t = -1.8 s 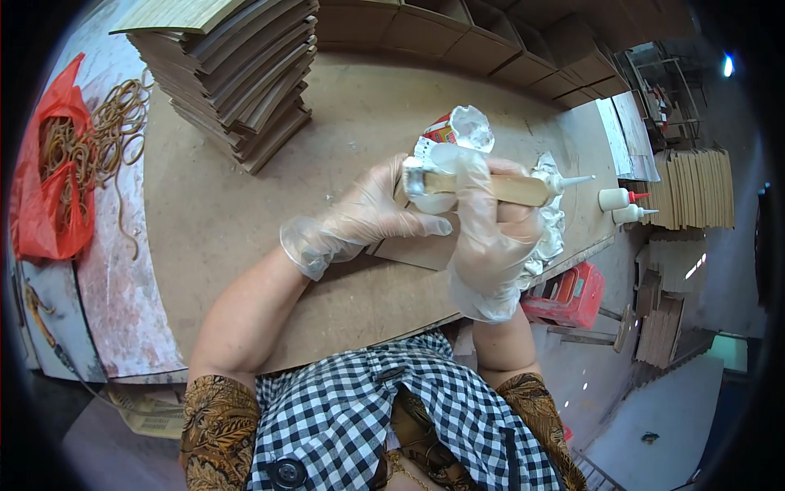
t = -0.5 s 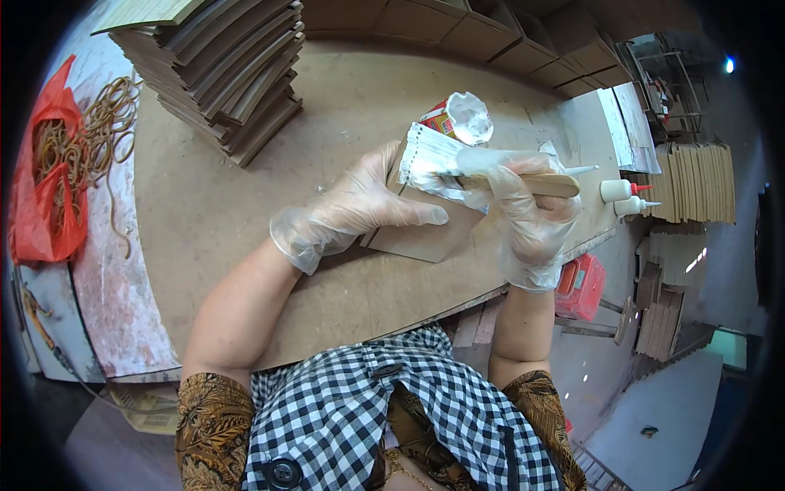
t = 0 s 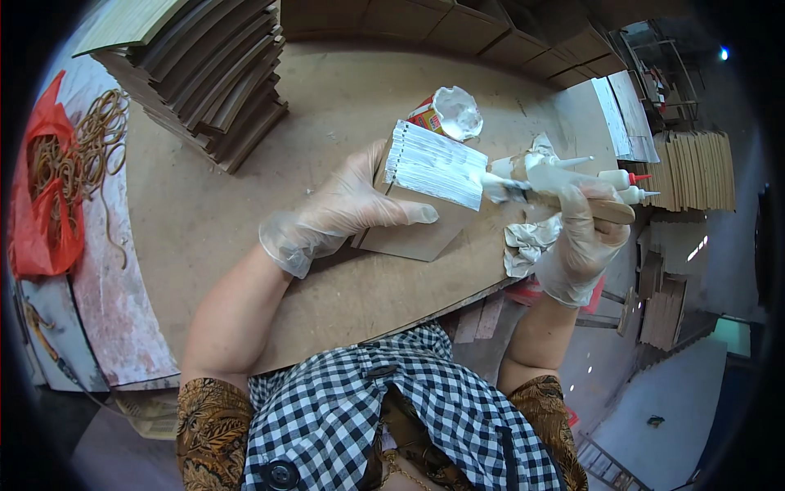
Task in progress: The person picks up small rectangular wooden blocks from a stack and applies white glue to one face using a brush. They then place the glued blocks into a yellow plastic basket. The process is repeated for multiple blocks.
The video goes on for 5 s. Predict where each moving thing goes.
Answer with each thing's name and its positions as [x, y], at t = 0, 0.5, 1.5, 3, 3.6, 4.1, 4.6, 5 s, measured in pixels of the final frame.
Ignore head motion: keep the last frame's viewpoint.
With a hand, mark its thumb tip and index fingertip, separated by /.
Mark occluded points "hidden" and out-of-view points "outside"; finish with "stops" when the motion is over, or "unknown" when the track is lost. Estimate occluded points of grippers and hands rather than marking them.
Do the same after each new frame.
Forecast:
wooden-handled glue brush: [554, 199] [522, 211] [564, 208] [480, 127] [541, 177] [462, 160] [467, 173] [513, 173]
right hand: [571, 186]/[566, 187] [516, 213]/[522, 206] [575, 194]/[573, 190] [472, 122]/[472, 113] [541, 166]/[540, 165] [465, 144]/[462, 136] [461, 157]/[456, 152] [532, 160]/[528, 148]

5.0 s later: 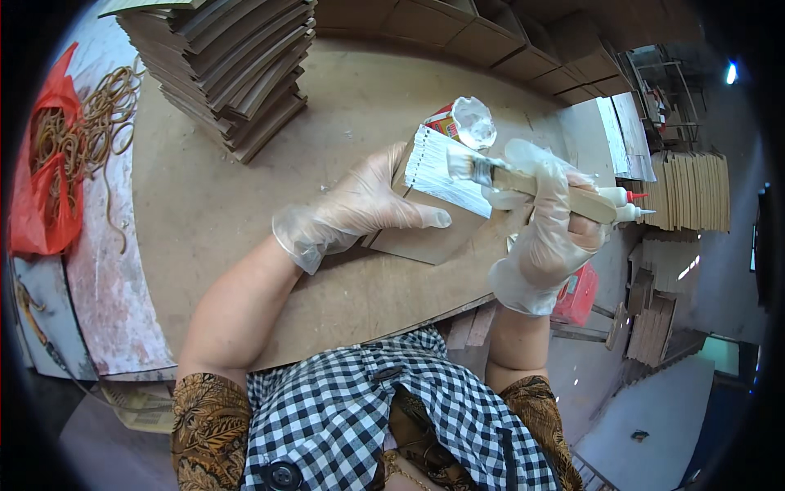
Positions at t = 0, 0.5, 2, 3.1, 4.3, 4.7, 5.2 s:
wooden-handled glue brush: [530, 185] [461, 174] [514, 199] [513, 158] [534, 181] [508, 163] [544, 186]
bundle of wooden panels with glued edge: [429, 196] [417, 209] [429, 197] [436, 197] stops
right hand: [549, 175]/[545, 163] [483, 166]/[483, 151] [519, 183]/[511, 175] [539, 155]/[529, 144] [544, 166]/[535, 159] [543, 157]/[539, 146] [567, 176]/[555, 163]

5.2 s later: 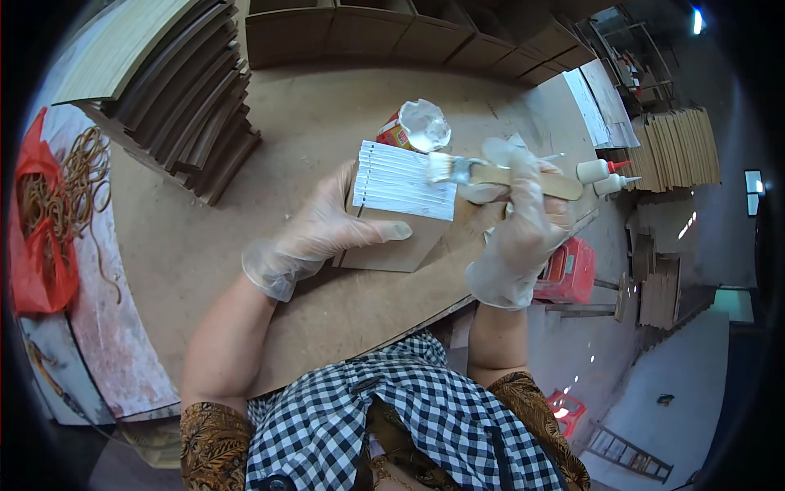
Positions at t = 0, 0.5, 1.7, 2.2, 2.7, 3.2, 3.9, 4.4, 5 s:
wooden-handled glue brush: [503, 177] [562, 211] [501, 210] [444, 179] [479, 203] [526, 191] [416, 185] [517, 185] [516, 159]
bundle of wooden panels with glued edge: [395, 206] [395, 207] [395, 207] [390, 212] [391, 208] [397, 206] [380, 217] [397, 208] [397, 208]
left hand: [409, 234]/[397, 170] [409, 234]/[395, 173] [410, 234]/[397, 172] [405, 232]/[399, 171] [407, 233]/[398, 170] [411, 232]/[400, 171] [393, 233]/[387, 177] [413, 237]/[401, 171] [409, 235]/[396, 170]
right hand: [525, 162]/[511, 150] [586, 207]/[576, 195] [504, 199]/[499, 185] [464, 173]/[457, 160] [478, 188]/[470, 177] [540, 182]/[535, 169] [424, 187]/[426, 166] [529, 170]/[518, 163] [547, 153]/[531, 138]

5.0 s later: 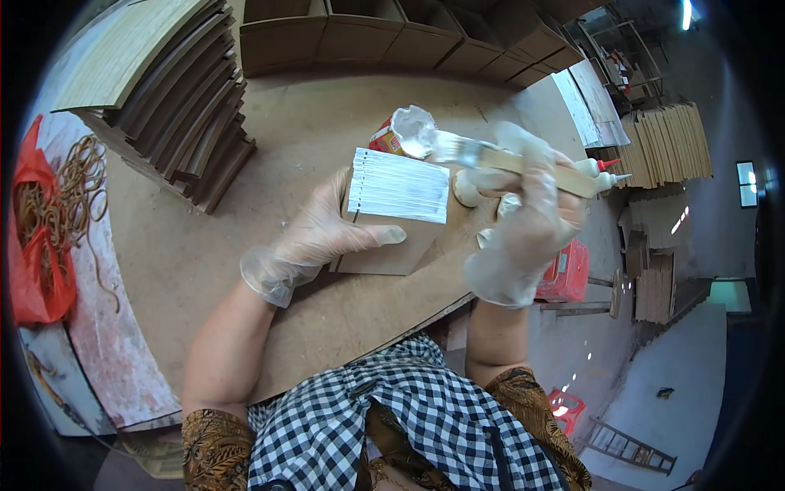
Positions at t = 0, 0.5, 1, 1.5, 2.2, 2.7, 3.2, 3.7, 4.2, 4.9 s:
wooden-handled glue brush: [505, 161] [503, 180] [408, 198] [508, 186] [501, 205] [475, 214] [485, 169] [459, 174] [535, 144] [444, 117]
bundle of wooden panels with glued edge: [390, 212] [382, 224] [373, 237] [391, 214] [393, 213] [390, 213] [387, 212] [387, 214] [394, 215] [261, 311]
right hand: [535, 154]/[519, 140] [509, 166]/[498, 160] [422, 201]/[410, 180] [512, 172]/[504, 166] [523, 197]/[509, 185] [468, 200]/[458, 194] [509, 159]/[490, 143] [457, 155]/[446, 148] [582, 144]/[550, 128] [460, 94]/[444, 107]

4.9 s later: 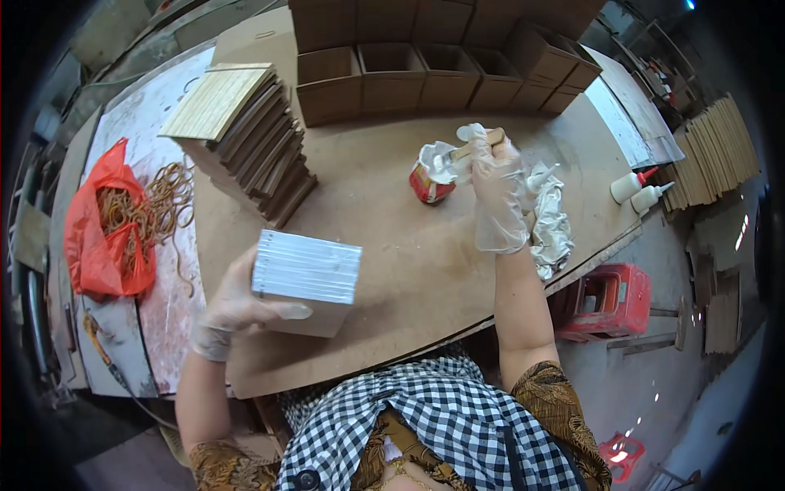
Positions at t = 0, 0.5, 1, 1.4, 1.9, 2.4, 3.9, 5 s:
wooden-handled glue brush: [466, 150] [474, 168] stops
bundle of wooden panels with glued edge: [304, 282] [214, 308] [215, 296] stops
single grooved wooden panel: hidden hidden hidden hidden hidden [270, 311] [351, 311] [351, 311]
left hand: [305, 311]/[296, 249] [208, 319]/[218, 282] [205, 299]/[181, 222] [230, 341]/[187, 250] [229, 334]/[182, 245] [285, 354]/[250, 258] [214, 228]/[152, 138] [265, 479]/[262, 479]
right hand: [476, 127]/[468, 141] [508, 215]/[531, 183] [434, 253]/[446, 223] [422, 255]/[430, 222] [418, 253]/[423, 217] [425, 254]/[435, 220] [438, 210]/[442, 167] [420, 203]/[407, 186]

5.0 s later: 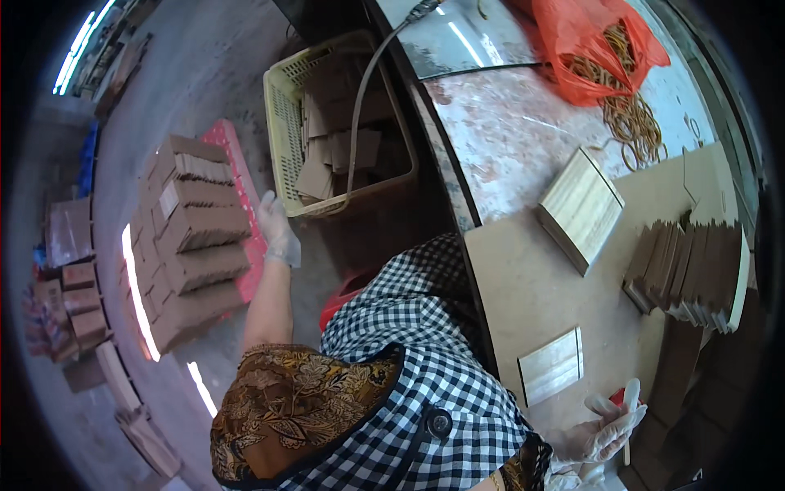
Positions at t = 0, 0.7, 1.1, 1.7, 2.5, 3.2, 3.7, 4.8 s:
left hand: [280, 197]/[277, 191] [364, 152]/[330, 160] [362, 160]/[328, 157] [356, 165]/[330, 152] [398, 148]/[382, 126] [360, 162]/[375, 170] [362, 146]/[365, 147] [407, 159]/[401, 140]
right hand: [626, 423]/[634, 406] [527, 322]/[540, 309] [517, 329]/[532, 315] [512, 330]/[529, 315] [506, 326]/[519, 310] [489, 293]/[520, 264] [490, 303]/[507, 286] [512, 317]/[528, 310]

